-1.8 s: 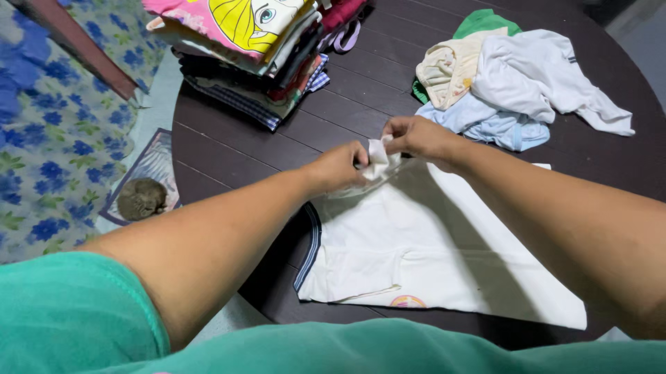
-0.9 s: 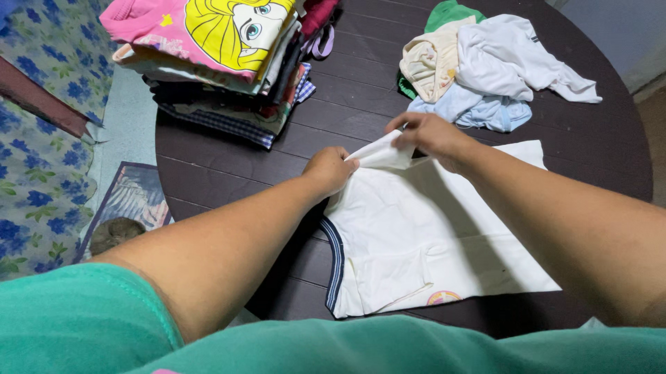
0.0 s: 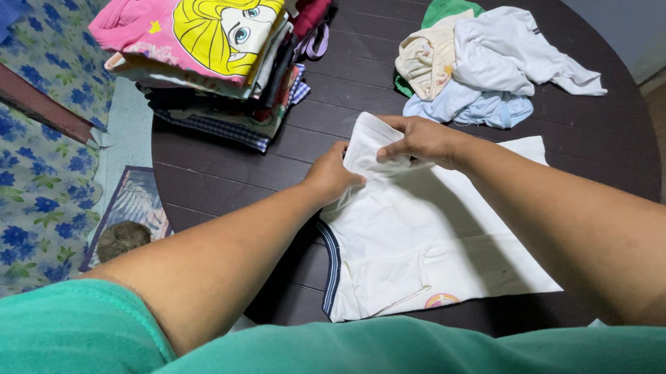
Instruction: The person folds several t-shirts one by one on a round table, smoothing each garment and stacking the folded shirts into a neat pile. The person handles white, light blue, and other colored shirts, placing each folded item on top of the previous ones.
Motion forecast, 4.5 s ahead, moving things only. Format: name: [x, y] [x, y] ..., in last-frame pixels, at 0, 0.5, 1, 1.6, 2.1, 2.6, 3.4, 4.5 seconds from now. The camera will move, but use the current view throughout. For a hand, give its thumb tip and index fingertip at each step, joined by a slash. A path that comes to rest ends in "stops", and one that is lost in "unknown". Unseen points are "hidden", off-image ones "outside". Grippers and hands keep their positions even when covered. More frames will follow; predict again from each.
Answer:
white t-shirt with navy striped collar: [427, 229] [442, 219] [470, 220] [470, 220] [470, 220] [461, 220] [482, 214] [460, 248]
left hand: [366, 182]/[351, 150] [350, 139]/[343, 149] [394, 211]/[395, 179] [383, 239]/[356, 189] [389, 234]/[364, 189] [357, 163]/[353, 150] [353, 149]/[353, 135] [363, 250]/[360, 240]
right hand: [379, 156]/[366, 128] [403, 141]/[406, 132] [405, 216]/[397, 194] [481, 184]/[498, 152] [406, 176]/[396, 151] [435, 170]/[429, 159] [561, 153]/[554, 134] [612, 236]/[607, 215]

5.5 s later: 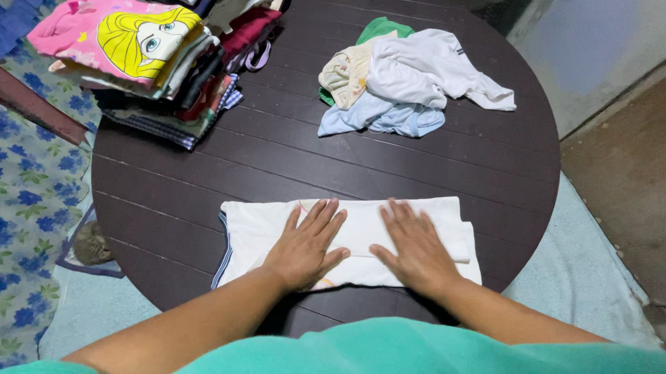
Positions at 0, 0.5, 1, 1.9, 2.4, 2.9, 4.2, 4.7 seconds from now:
white t-shirt with navy striped collar: [352, 239] [352, 239] [352, 239] [354, 251] [350, 249] [334, 244] [334, 244] [351, 240]
left hand: [348, 252]/[343, 212] [353, 250]/[337, 207] [255, 205]/[263, 206] [255, 240]/[261, 211] [243, 242]/[258, 224] [263, 267]/[261, 221] [402, 253]/[392, 210] [442, 209]/[422, 223]
right hand: [376, 245]/[388, 207] [378, 245]/[390, 201] [375, 218]/[383, 196] [282, 260]/[293, 247] [284, 236]/[293, 219] [265, 257]/[277, 216] [436, 235]/[443, 199] [445, 218]/[452, 213]

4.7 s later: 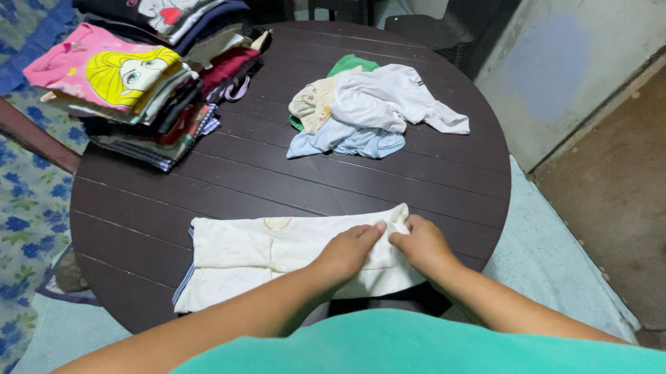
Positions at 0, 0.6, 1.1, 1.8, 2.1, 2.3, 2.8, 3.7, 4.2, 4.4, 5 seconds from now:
white t-shirt with navy striped collar: [297, 255] [238, 268] [246, 267] [230, 269] [230, 269] [230, 269] [230, 269] [218, 232] [278, 259] [277, 262] [275, 254]
left hand: [380, 225]/[369, 240] [188, 257]/[199, 256] [202, 261]/[202, 232] [236, 280]/[221, 234] [218, 302]/[200, 238] [201, 309]/[188, 235] [209, 289]/[196, 235] [204, 199]/[234, 204] [242, 222]/[229, 222] [237, 235]/[213, 235] [254, 285]/[229, 262]
right hand: [389, 235]/[399, 231] [312, 239]/[314, 243] [299, 259]/[307, 261] [243, 269]/[261, 226] [251, 302]/[270, 247] [263, 299]/[287, 245] [260, 273]/[284, 239] [224, 296]/[205, 279] [311, 315]/[305, 295] [328, 280]/[330, 268] [326, 270]/[320, 257]

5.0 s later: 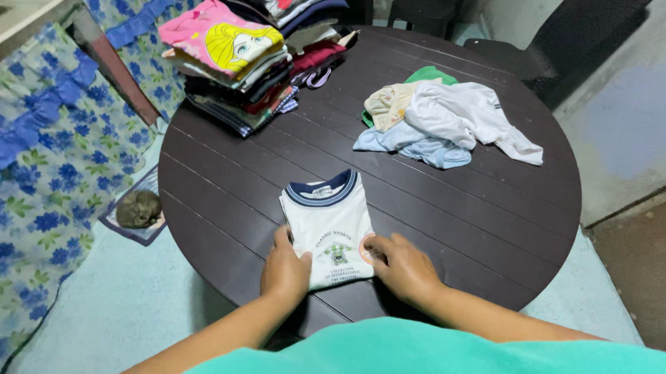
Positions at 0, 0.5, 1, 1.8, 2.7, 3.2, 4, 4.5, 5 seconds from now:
white t-shirt with navy striped collar: [330, 234] [329, 233] [329, 240] [340, 234] [228, 40] stops
white shirt with yellow print: [463, 115] [463, 115] [463, 115] [463, 115] [463, 115] [463, 115] [458, 123] [477, 117] [402, 200]
left hand: [306, 255]/[288, 230] [340, 265]/[305, 230] [305, 229]/[293, 231] [314, 210]/[313, 203] [188, 9]/outside [253, 53]/[256, 35] [307, 147]/[316, 126] [422, 170]/[413, 133] [379, 127]/[384, 152]
right hand: [375, 260]/[371, 247] [353, 267]/[366, 224] [360, 258]/[376, 250] [363, 250]/[372, 257] [236, 54]/[253, 27] [293, 85]/[306, 69] [435, 136]/[439, 129] [494, 101]/[483, 117] [453, 220]/[432, 204]

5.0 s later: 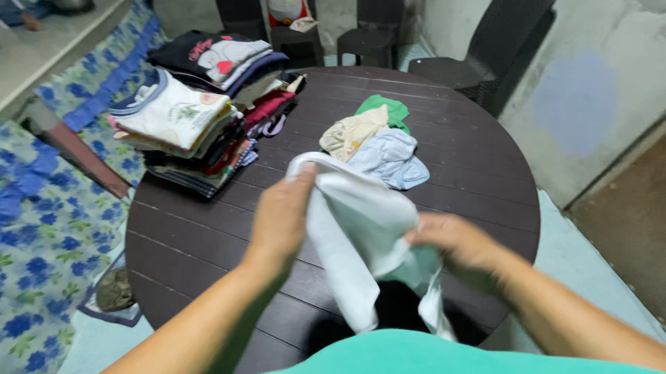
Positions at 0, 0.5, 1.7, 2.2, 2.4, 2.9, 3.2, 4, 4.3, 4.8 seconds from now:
white shirt with yellow print: [364, 229] [372, 278] [396, 263] [387, 269] [380, 272] [344, 266] [373, 269] [349, 295] [350, 264] [345, 279]
left hand: [310, 171]/[324, 191] [314, 250]/[320, 260] [316, 259]/[325, 275] [324, 261]/[330, 277] [324, 261]/[330, 276] [273, 204]/[281, 213] [314, 280]/[317, 255] [316, 253]/[324, 236] [278, 223]/[288, 215] [302, 240]/[304, 223]
right hand: [404, 242]/[386, 229] [335, 236]/[336, 237] [312, 282]/[322, 264] [338, 270]/[339, 269] [344, 265]/[339, 267] [375, 271]/[383, 270] [402, 235]/[383, 239] [334, 235]/[329, 238] [371, 237]/[365, 232] [340, 231]/[340, 233]

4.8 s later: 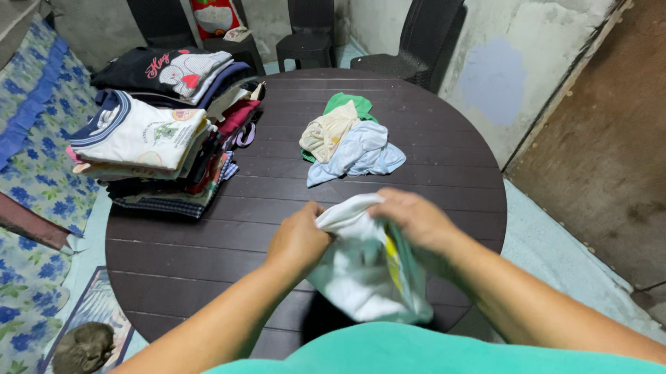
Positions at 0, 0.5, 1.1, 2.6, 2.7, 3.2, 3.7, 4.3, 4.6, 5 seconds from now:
white shirt with yellow print: [364, 265] [354, 261] [347, 270] [358, 270] [367, 270] [361, 254] [366, 261] [362, 259] [364, 266] [349, 254]
left hand: [330, 232]/[325, 217] [332, 242]/[325, 225] [329, 248]/[328, 239] [337, 240]/[338, 221] [311, 229]/[311, 217] [320, 230]/[329, 225] [349, 254]/[347, 249] [345, 258]/[345, 254] [333, 205]/[370, 208] [333, 197]/[351, 222]
right hand: [369, 214]/[366, 217] [376, 229]/[357, 220] [376, 228]/[377, 236] [374, 233]/[364, 225] [377, 233]/[368, 223] [391, 212]/[368, 199] [382, 219]/[368, 211] [388, 220]/[370, 221] [361, 243]/[344, 238] [367, 205]/[352, 209]

